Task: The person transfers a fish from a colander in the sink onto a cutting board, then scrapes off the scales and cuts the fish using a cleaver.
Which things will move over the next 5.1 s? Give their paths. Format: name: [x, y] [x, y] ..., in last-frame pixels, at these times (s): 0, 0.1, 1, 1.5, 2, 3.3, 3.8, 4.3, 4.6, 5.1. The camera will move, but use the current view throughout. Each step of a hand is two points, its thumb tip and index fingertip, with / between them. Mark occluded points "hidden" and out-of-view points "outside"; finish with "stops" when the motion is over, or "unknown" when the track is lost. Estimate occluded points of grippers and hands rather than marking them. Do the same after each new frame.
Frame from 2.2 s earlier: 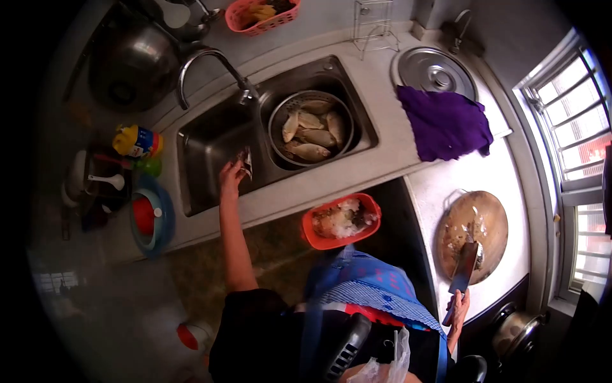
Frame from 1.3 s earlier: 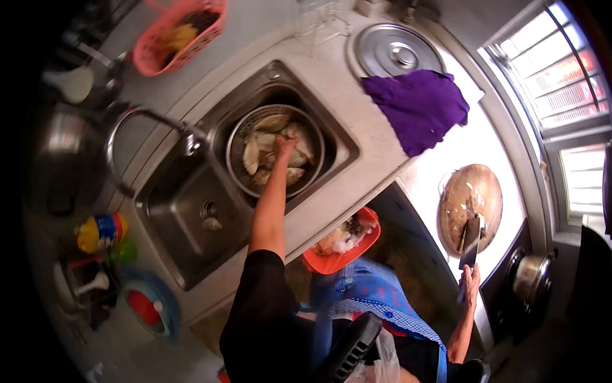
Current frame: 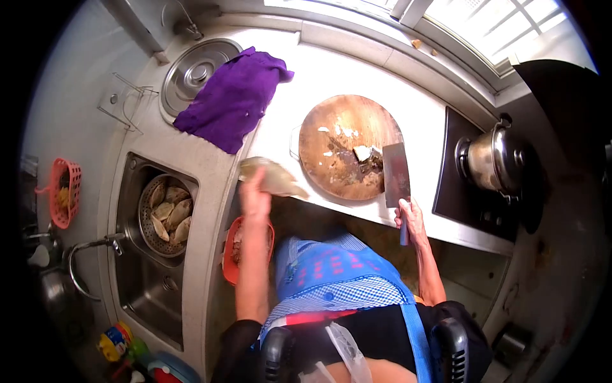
steel cleaver with dark handle: [397, 178] [403, 176] [407, 176] [396, 171] [385, 179] [397, 154] [392, 177] [381, 170] [389, 171] [390, 169]
whole silvery fish: [274, 178] [315, 166] [331, 157] [331, 157] [331, 157] [346, 165] stops
pale fish scrap: [361, 152] [361, 152] [368, 148] [303, 199] hidden hidden hidden hidden hidden hidden
left hand: [258, 169]/[256, 163] [302, 157]/[295, 151] [366, 152]/[363, 140] [311, 204]/[300, 192] [278, 207]/[267, 195] [346, 174]/[338, 161] [339, 159]/[334, 142] stops
right hand: [399, 200]/[400, 203] [406, 198]/[405, 200] [415, 194]/[413, 198] [406, 190]/[403, 194] [398, 202]/[395, 204] [412, 180]/[411, 182] [417, 205]/[410, 190] [418, 193]/[404, 183] stops

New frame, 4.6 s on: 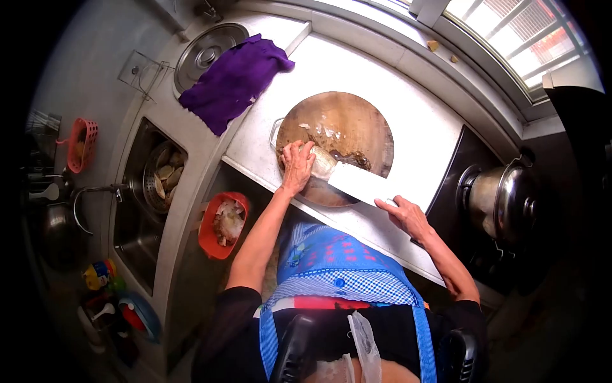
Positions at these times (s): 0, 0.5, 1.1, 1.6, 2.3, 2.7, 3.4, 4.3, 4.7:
steel cleaver with dark handle: [362, 185] [364, 183] [358, 175] [355, 168] [346, 154] [346, 153] [339, 165] [359, 179] [359, 181]
whole silvery fish: [320, 163] [320, 162] [312, 161] [313, 160] [311, 162] [310, 163] [305, 159] [314, 160] [314, 162]
left hand: [314, 157]/[312, 144] [313, 158]/[312, 144] [303, 157]/[297, 142] stops
right hand: [397, 215]/[378, 203] [394, 213]/[378, 201] [393, 204]/[375, 192] [386, 194]/[368, 178] [375, 180]/[356, 164] [375, 177]/[355, 161] [380, 188]/[354, 179] [393, 201]/[369, 191] [389, 210]/[371, 194]

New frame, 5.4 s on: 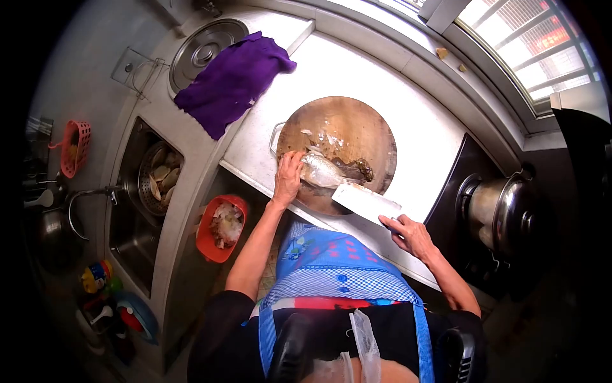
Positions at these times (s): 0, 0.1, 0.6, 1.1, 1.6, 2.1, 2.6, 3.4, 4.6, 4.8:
steel cleaver with dark handle: [368, 204] [362, 195] [343, 175] [342, 170] [346, 167] [331, 164] [337, 166] [361, 182] [368, 185] [375, 185]
whole silvery fish: [321, 171] [320, 170] [309, 172] [312, 176] [316, 177] [317, 178] [316, 176] [322, 171] stops
left hand: [300, 165]/[303, 152] [300, 165]/[303, 153] [300, 166]/[303, 155] [298, 167]/[301, 155] [297, 168]/[297, 158] [298, 169]/[296, 160] [298, 168]/[296, 160] [316, 178]/[310, 158] [308, 163]/[303, 149] [310, 162]/[307, 148]
right hand: [397, 235]/[382, 217] [390, 227]/[376, 208] [380, 204]/[359, 189] [377, 196]/[358, 179] [382, 185]/[360, 170] [371, 182]/[349, 167] [375, 189]/[355, 172] [392, 215]/[379, 193] [403, 212]/[383, 201] [407, 209]/[387, 200]

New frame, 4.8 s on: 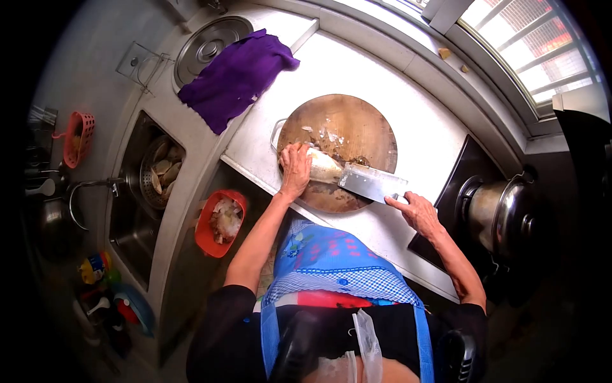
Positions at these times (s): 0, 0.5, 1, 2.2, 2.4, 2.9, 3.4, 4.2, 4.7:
steel cleaver with dark handle: [374, 184] [374, 184] [374, 192] [356, 175] [358, 180] [349, 170] [344, 171] stops
whole silvery fish: [322, 166] [324, 166] [326, 167] [320, 162] [321, 163] [315, 161] [317, 158] [312, 158] [309, 160]
right hand: [406, 208]/[386, 199] [403, 207]/[384, 199] [407, 217]/[388, 209] [390, 206]/[369, 194] [389, 205]/[368, 194] [382, 201]/[362, 187] [367, 207]/[353, 187] [381, 195]/[357, 186] [378, 200]/[352, 189]

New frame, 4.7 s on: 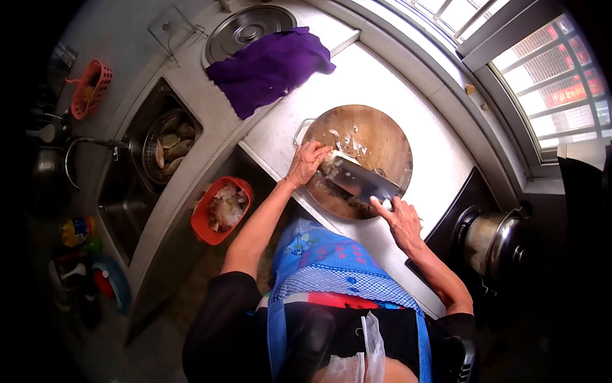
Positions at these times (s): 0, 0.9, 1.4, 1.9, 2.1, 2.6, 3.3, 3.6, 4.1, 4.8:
steel cleaver with dark handle: [364, 183] [375, 198] [373, 185] [380, 190] [370, 181] [373, 180] [373, 191] [364, 188] [392, 200] [373, 189]
whole silvery fish: [332, 163] [335, 173] [337, 170] [339, 172] [335, 167] [338, 170] [340, 168] [341, 166] [349, 173] [337, 137]
left hand: [325, 156]/[332, 147] [330, 166]/[326, 146] [330, 179]/[329, 157] [330, 165]/[326, 152] [328, 166]/[325, 153] [330, 167]/[328, 153] [331, 160]/[328, 151] [329, 160]/[328, 152] [340, 173]/[335, 156] [324, 130]/[327, 124]
right hand: [392, 213]/[372, 198] [402, 231]/[388, 212] [398, 216]/[385, 197] [407, 219]/[392, 200] [401, 210]/[385, 193] [399, 209]/[386, 190] [401, 214]/[382, 203] [394, 219]/[376, 204] [390, 237]/[394, 222] [364, 225]/[372, 212]

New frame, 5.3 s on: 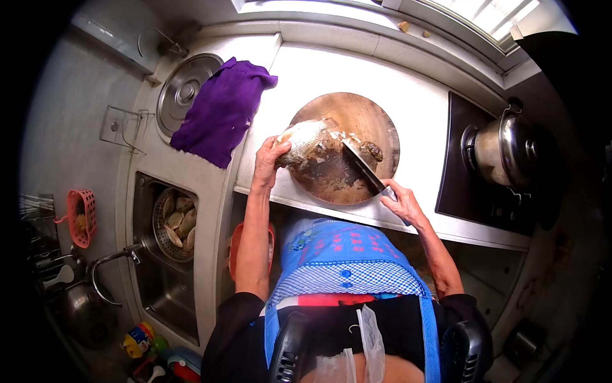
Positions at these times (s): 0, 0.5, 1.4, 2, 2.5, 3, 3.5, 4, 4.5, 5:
steel cleaver with dark handle: [365, 169] [361, 160] [377, 124] [378, 161] [379, 161] [378, 161] [379, 162] [373, 176] [367, 190] [371, 184]
whole silvery fish: [304, 140] [317, 138] [349, 159] [334, 152] [331, 149] [329, 148] [335, 161] [340, 158] stops
left hand: [287, 143]/[287, 136] [303, 145]/[303, 136] [341, 160]/[333, 153] [328, 153]/[320, 142] [317, 154]/[317, 143] [318, 165]/[319, 149] [334, 185]/[326, 167] [341, 174]/[335, 153] [338, 187]/[332, 153] [340, 184]/[330, 151]
right hand: [379, 201]/[378, 186] [369, 184]/[370, 170] [385, 163]/[391, 150] [384, 189]/[390, 178] [385, 192]/[392, 183] [385, 193]/[392, 183] [385, 191]/[392, 182] [385, 206]/[389, 194] [390, 218]/[389, 203] [390, 216]/[390, 202]

